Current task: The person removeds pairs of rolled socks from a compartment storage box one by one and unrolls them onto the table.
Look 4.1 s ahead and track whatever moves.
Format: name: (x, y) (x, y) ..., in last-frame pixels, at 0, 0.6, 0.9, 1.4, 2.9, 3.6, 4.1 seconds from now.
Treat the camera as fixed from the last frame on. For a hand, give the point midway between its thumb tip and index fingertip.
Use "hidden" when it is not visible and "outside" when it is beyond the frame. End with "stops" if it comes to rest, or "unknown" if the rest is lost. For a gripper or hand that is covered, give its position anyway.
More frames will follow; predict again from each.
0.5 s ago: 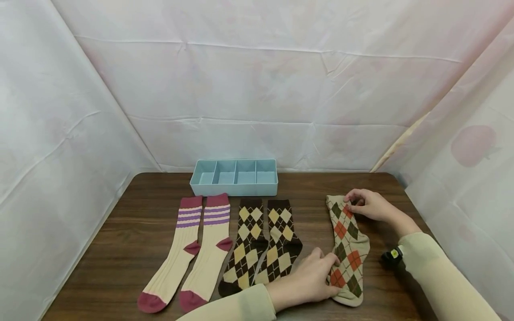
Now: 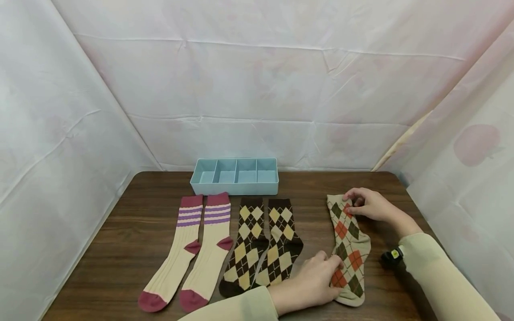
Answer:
beige argyle sock with orange and green diamonds: (349, 250) (355, 251) (355, 251) (355, 250) (321, 244) stops
left hand: (345, 284) (350, 287) (351, 287) (354, 283) (310, 273) (308, 279) (309, 279)
right hand: (346, 206) (348, 207) (348, 207) (349, 207) (321, 201) stops

